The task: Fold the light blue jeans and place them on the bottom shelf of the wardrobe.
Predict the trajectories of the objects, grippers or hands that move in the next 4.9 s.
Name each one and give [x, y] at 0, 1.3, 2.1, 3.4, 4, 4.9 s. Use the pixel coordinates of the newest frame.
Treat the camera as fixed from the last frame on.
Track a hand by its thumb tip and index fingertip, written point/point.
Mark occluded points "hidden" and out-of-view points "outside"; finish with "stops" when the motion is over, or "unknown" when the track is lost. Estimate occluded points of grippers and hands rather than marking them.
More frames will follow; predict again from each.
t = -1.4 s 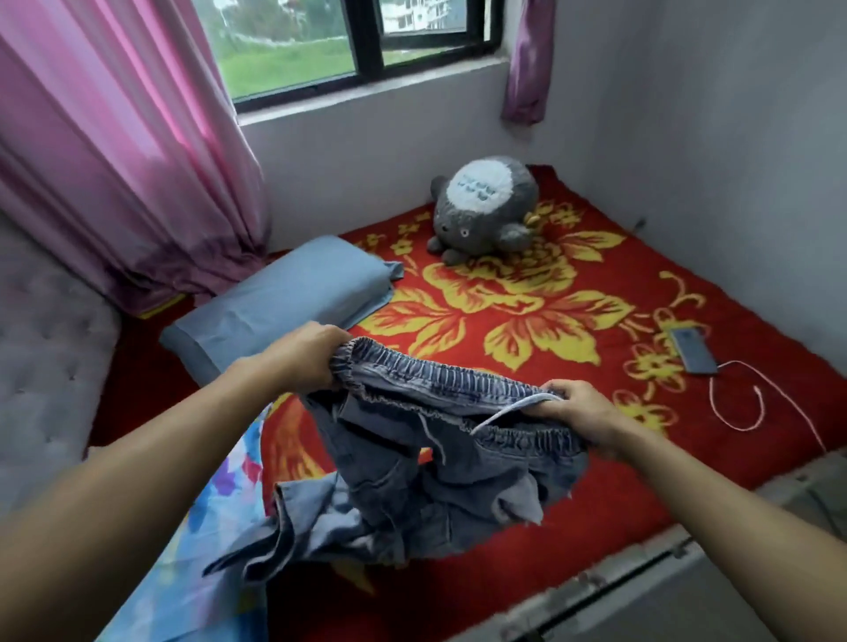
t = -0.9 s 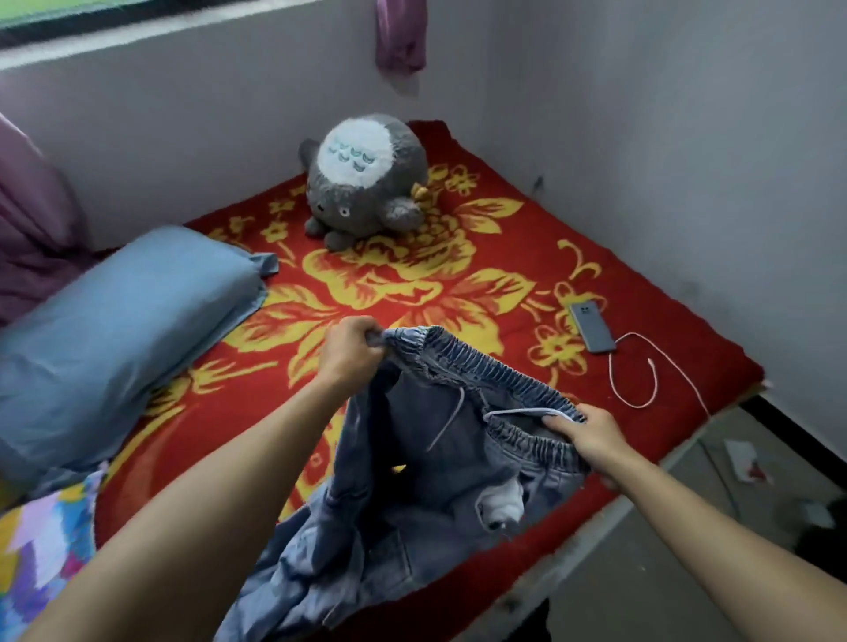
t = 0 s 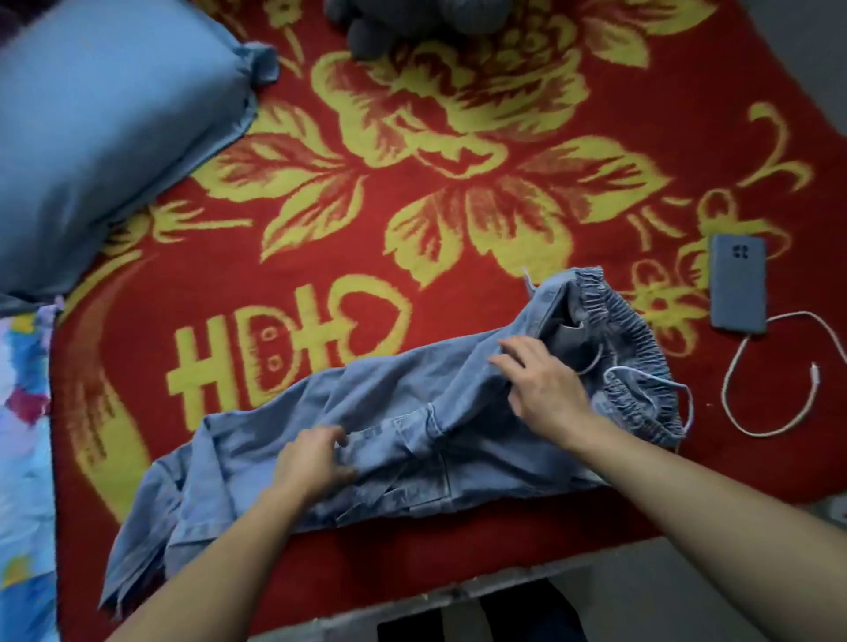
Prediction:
light blue jeans: [397, 437] [361, 400] [302, 403] [339, 409] [349, 435] [404, 459]
left hand: [356, 472]/[344, 451] [128, 389]/[127, 387] [108, 374]/[104, 382] [206, 556]/[203, 557] [355, 576]/[357, 566] [425, 581]/[431, 575]
right hand: [525, 393]/[500, 362] [324, 353]/[327, 345] [227, 304]/[236, 304] [338, 520]/[335, 497] [550, 520]/[553, 508] [699, 487]/[723, 487]

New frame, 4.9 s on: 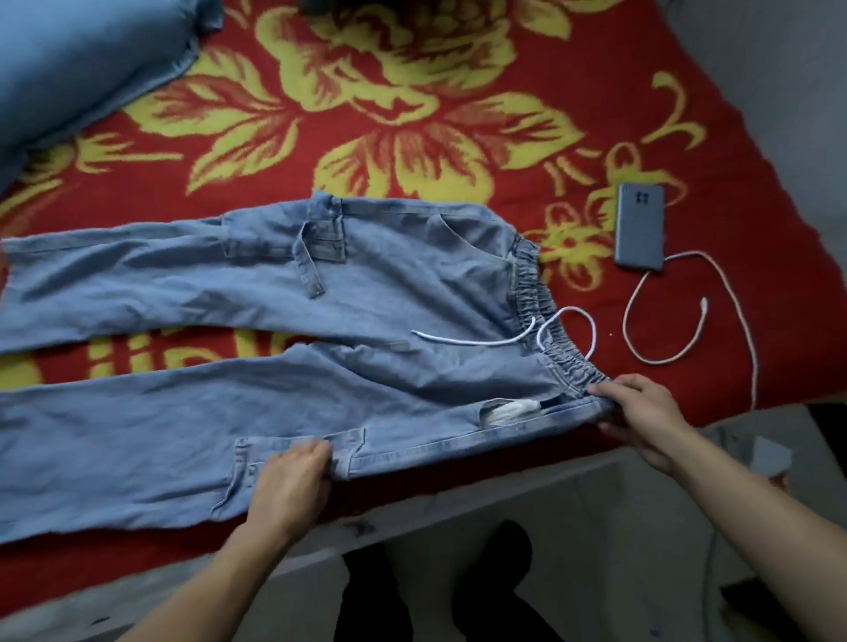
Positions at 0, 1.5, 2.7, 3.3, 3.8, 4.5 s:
light blue jeans: [298, 357] [288, 280] [186, 272] [198, 252] [305, 269] [326, 256]
left hand: [315, 488]/[320, 479] [137, 448]/[123, 425] [29, 305]/outside [33, 213]/[22, 217] [197, 267]/[197, 261] [194, 209]/[180, 201]
right hand: [586, 391]/[606, 388] [313, 343]/[317, 337] [135, 312]/[152, 276] [240, 283]/[258, 280] [337, 293]/[346, 280] [362, 266]/[375, 256]

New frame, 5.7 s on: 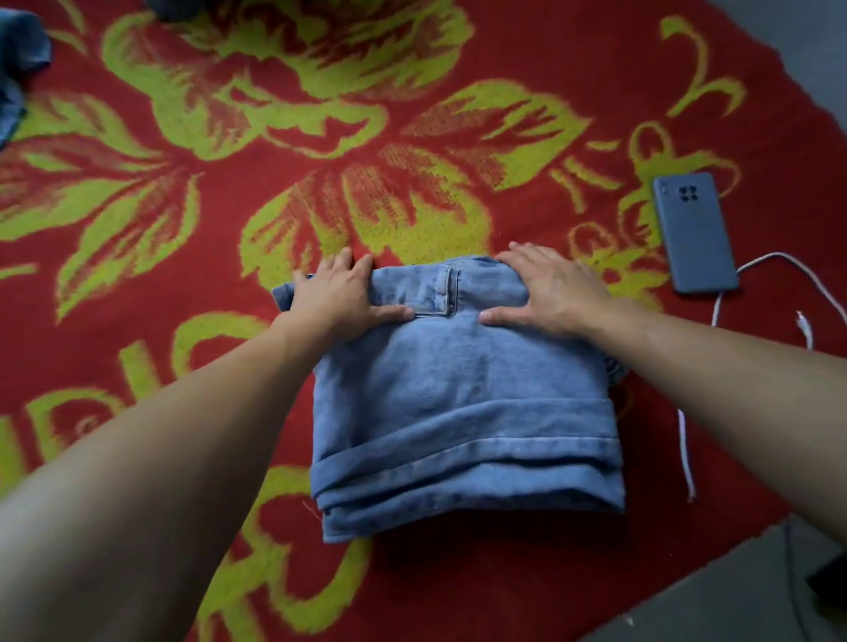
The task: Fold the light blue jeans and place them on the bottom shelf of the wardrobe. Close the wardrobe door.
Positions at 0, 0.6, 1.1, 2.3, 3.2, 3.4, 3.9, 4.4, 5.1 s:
light blue jeans: [466, 390] outside hidden hidden outside outside outside outside outside
left hand: [413, 315]/[370, 264] outside unknown
right hand: [479, 317]/[496, 254] outside/[495, 596] unknown

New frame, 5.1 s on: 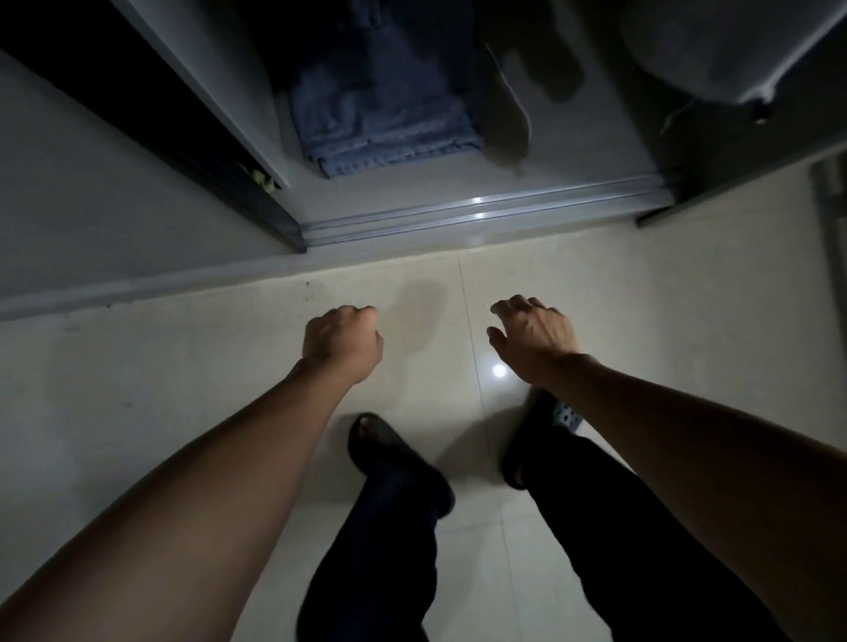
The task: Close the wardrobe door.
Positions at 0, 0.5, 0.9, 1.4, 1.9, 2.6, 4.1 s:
left hand: [371, 323]/[365, 326] [165, 471]/[161, 453] unknown
right hand: [489, 324]/[496, 306] [571, 436]/[573, 352] unknown

